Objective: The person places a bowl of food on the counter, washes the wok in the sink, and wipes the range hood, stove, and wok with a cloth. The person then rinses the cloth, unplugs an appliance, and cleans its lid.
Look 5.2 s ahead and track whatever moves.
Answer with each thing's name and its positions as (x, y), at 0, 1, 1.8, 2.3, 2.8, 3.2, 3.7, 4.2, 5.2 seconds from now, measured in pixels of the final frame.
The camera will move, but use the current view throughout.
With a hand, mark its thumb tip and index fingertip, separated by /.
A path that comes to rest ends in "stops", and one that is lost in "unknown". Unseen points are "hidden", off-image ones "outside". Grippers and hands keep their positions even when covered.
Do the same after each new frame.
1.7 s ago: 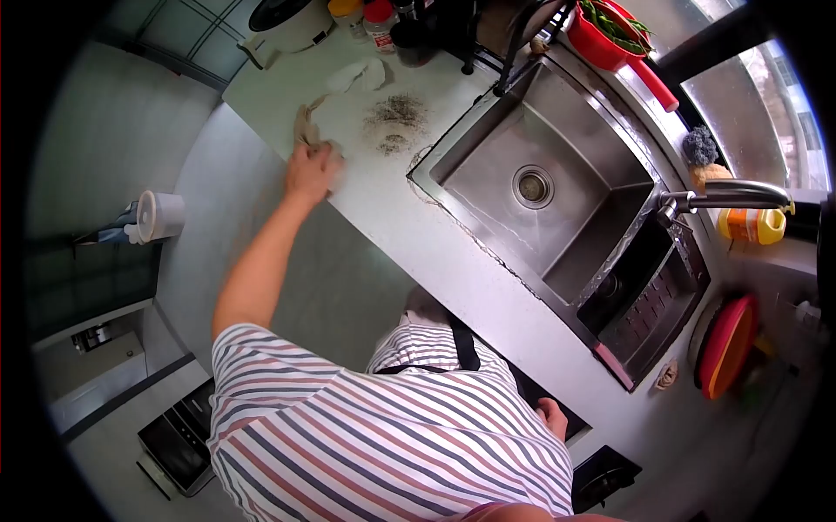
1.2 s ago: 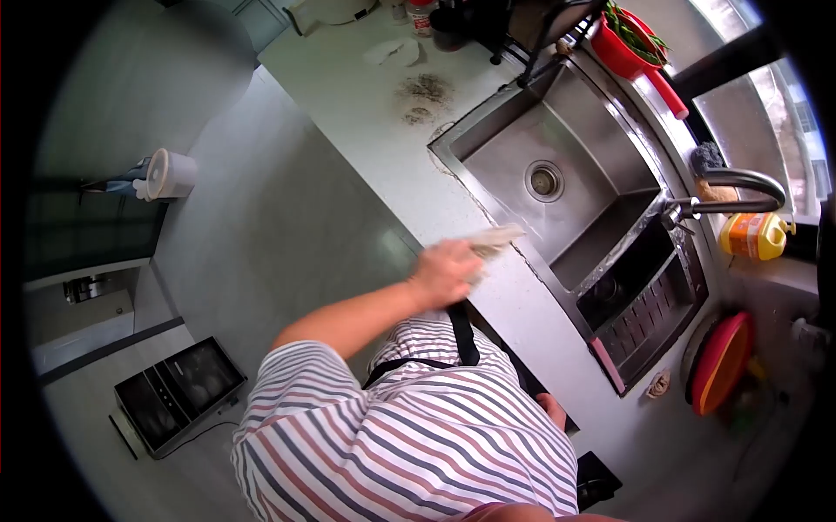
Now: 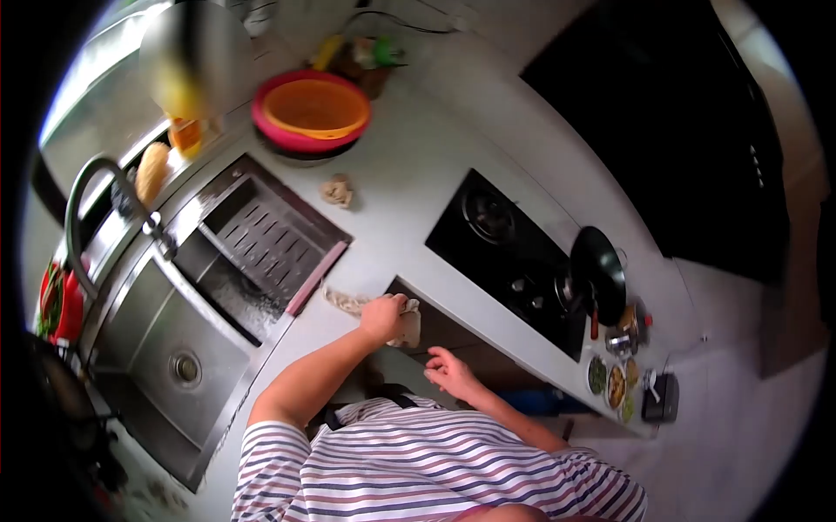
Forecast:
beige cleaning cloth: (389, 316) (498, 261) (653, 314) (666, 271) (606, 135) (649, 215) (724, 292) (637, 277) (628, 278)
metal spatula with wooden handle: (594, 311) (594, 311) (594, 311) (612, 303) (613, 300) (610, 302) (616, 289) (603, 294) (613, 263)
left hand: (413, 315)/(404, 306) (494, 279)/(494, 266) (600, 331)/(591, 321) (617, 324)/(611, 325) (595, 331)/(590, 333) (609, 325)/(604, 324) (616, 320)/(610, 308) (594, 316)/(594, 303) (605, 291)/(601, 280)
right hand: (426, 372)/(429, 353) (551, 364)/(541, 361) (663, 319)/(660, 310) (674, 271)/(675, 266) (618, 140)/(618, 138) (657, 215)/(657, 215) (725, 293)/(727, 290) (641, 274)/(638, 274) (625, 285)/(629, 275)

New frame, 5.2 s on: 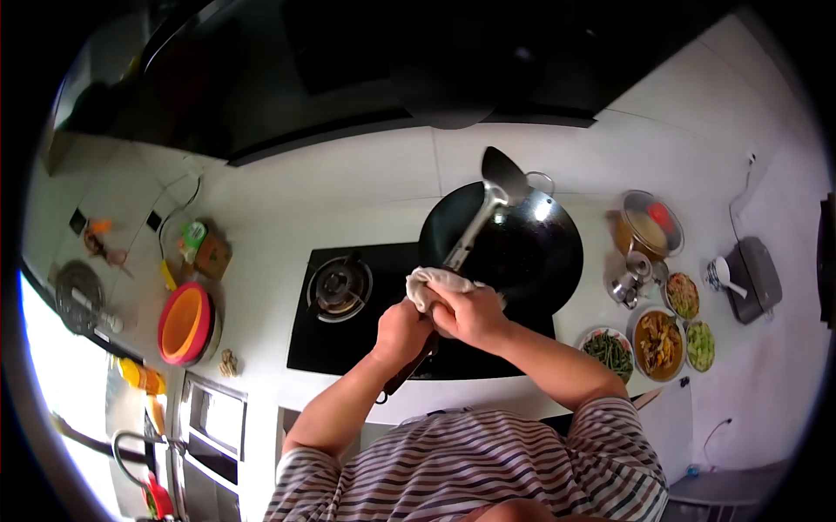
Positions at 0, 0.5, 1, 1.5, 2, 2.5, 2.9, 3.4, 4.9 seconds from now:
beige cleaning cloth: (435, 284) (443, 285) (529, 134) (516, 206) (460, 203) (527, 303) (530, 207) (458, 224) (490, 317)
metal spatula with wooden handle: (468, 238) (449, 249) (444, 277) (375, 280) (319, 345) (317, 341) (310, 334) (322, 336) (317, 334)
black wok with long handle: (503, 251) (503, 251) (503, 251) (503, 251) (496, 241) (494, 244) (490, 240) (488, 242) (483, 243)
left hand: (435, 318)/(425, 302) (432, 343)/(439, 341) (429, 395)/(428, 391) (381, 391)/(380, 385) (379, 398)/(373, 394) (381, 389)/(374, 390) (377, 395)/(366, 393) (385, 406)/(370, 396) (379, 396)/(368, 390)
right hand: (437, 301)/(431, 280) (451, 281)/(456, 266) (542, 129)/(548, 125) (523, 175)/(525, 172) (460, 194)/(463, 194) (533, 315)/(535, 311) (543, 214)/(540, 211) (463, 245)/(453, 235) (477, 317)/(481, 313)

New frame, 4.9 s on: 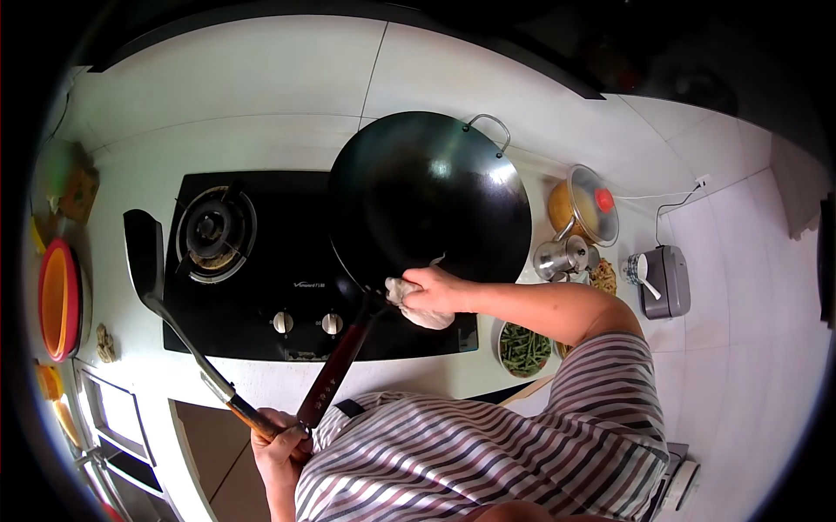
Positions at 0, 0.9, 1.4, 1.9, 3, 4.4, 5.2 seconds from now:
beige cleaning cloth: (418, 301) (475, 189) (399, 285) (462, 135) (472, 180) (372, 324) (268, 457)
metal spatula with wooden handle: (196, 355) (201, 351) (193, 350) (198, 346) (204, 345) (165, 391) (357, 320)
left hand: (298, 431)/(281, 424) (293, 428)/(277, 423) (291, 426)/(273, 420) (287, 423)/(272, 418) (288, 424)/(272, 419) (239, 459)/(226, 457) (328, 393)/(316, 384)
right hand: (403, 302)/(406, 292) (489, 173)/(487, 160) (399, 294)/(392, 271) (468, 149)/(471, 132) (492, 187)/(477, 174) (370, 308)/(375, 294) (272, 451)/(255, 448)

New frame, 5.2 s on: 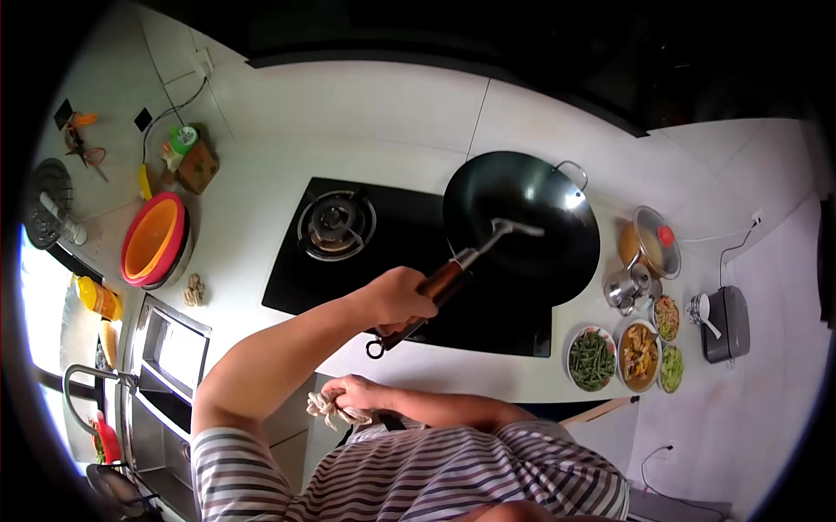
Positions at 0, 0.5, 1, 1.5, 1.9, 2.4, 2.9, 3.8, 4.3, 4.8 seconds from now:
beige cleaning cloth: (332, 410) (357, 431) (230, 459) (147, 488) (146, 464) (141, 447) (144, 449) (145, 447) (146, 453) (153, 459)
metal spatula with wooden handle: (466, 258) (505, 310) hidden hidden hidden hidden hidden hidden hidden hidden
left hand: (430, 314)/(421, 310) (501, 358)/(504, 313) (215, 463)/(211, 447) (130, 474)/(134, 475) (139, 461)/(132, 452) (128, 430)/(131, 434) (134, 450)/(136, 446) (137, 455)/(140, 452) (136, 445)/(137, 441) (135, 443)/(135, 439)
right hand: (338, 404)/(322, 398) (342, 414)/(326, 407) (221, 451)/(214, 452) (149, 432)/(144, 425) (126, 389)/(125, 386) (135, 445)/(130, 438) (142, 448)/(141, 447) (138, 433)/(139, 433) (130, 466)/(128, 460) (132, 451)/(131, 446)

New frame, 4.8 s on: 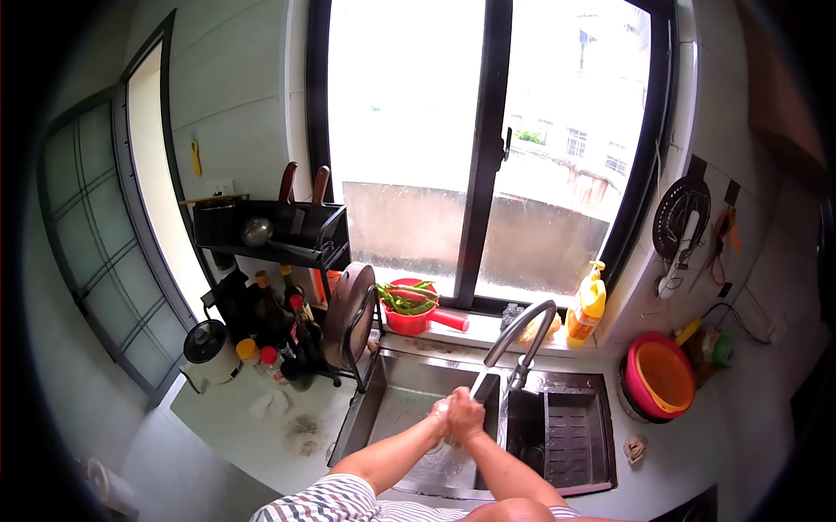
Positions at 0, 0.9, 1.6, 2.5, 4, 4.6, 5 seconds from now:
beige cleaning cloth: (447, 431) (461, 431) (463, 408) (463, 433) (459, 429) (470, 396) (449, 418)
left hand: (454, 395)/(462, 398) (452, 410)/(455, 412) (442, 382)/(453, 385) (476, 407)/(476, 410) (464, 398)/(472, 403) (449, 405)/(455, 408) (458, 395)/(465, 404)
right hand: (451, 399)/(456, 396) (475, 391)/(473, 386) (479, 383)/(481, 372) (473, 411)/(475, 403) (462, 393)/(465, 400) (508, 375)/(503, 370) (448, 407)/(452, 405)

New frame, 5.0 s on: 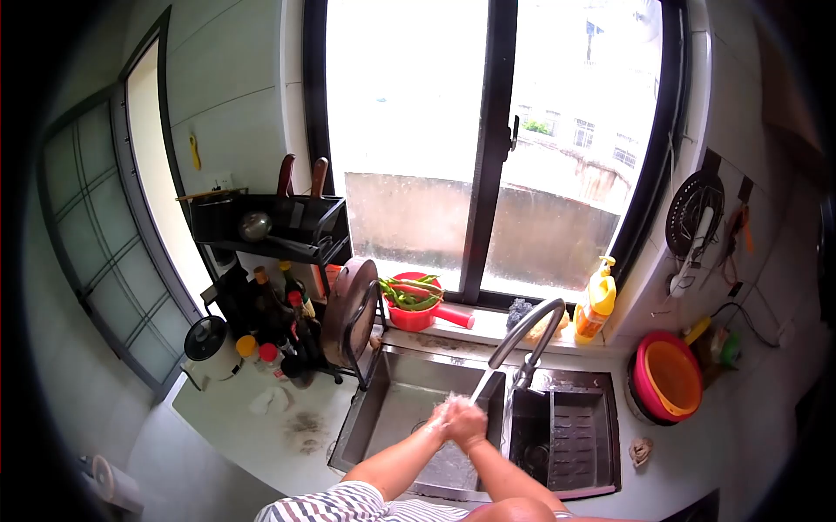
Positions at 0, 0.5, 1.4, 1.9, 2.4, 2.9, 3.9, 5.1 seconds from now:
beige cleaning cloth: (452, 418) (470, 424) (456, 405) (465, 421) (456, 421) (472, 422) (455, 430) (447, 438)
left hand: (462, 394)/(469, 404) (476, 400)/(482, 401) (436, 391)/(449, 402) (467, 394)/(474, 398) (457, 425)/(456, 409) (479, 421)/(482, 404) (457, 419)/(458, 404) (457, 438)/(460, 425)
right hand: (451, 407)/(455, 405) (481, 400)/(483, 405) (475, 402)/(471, 390) (470, 400)/(474, 404) (458, 417)/(462, 414) (486, 400)/(474, 401) (464, 433)/(447, 437) (493, 397)/(491, 400)

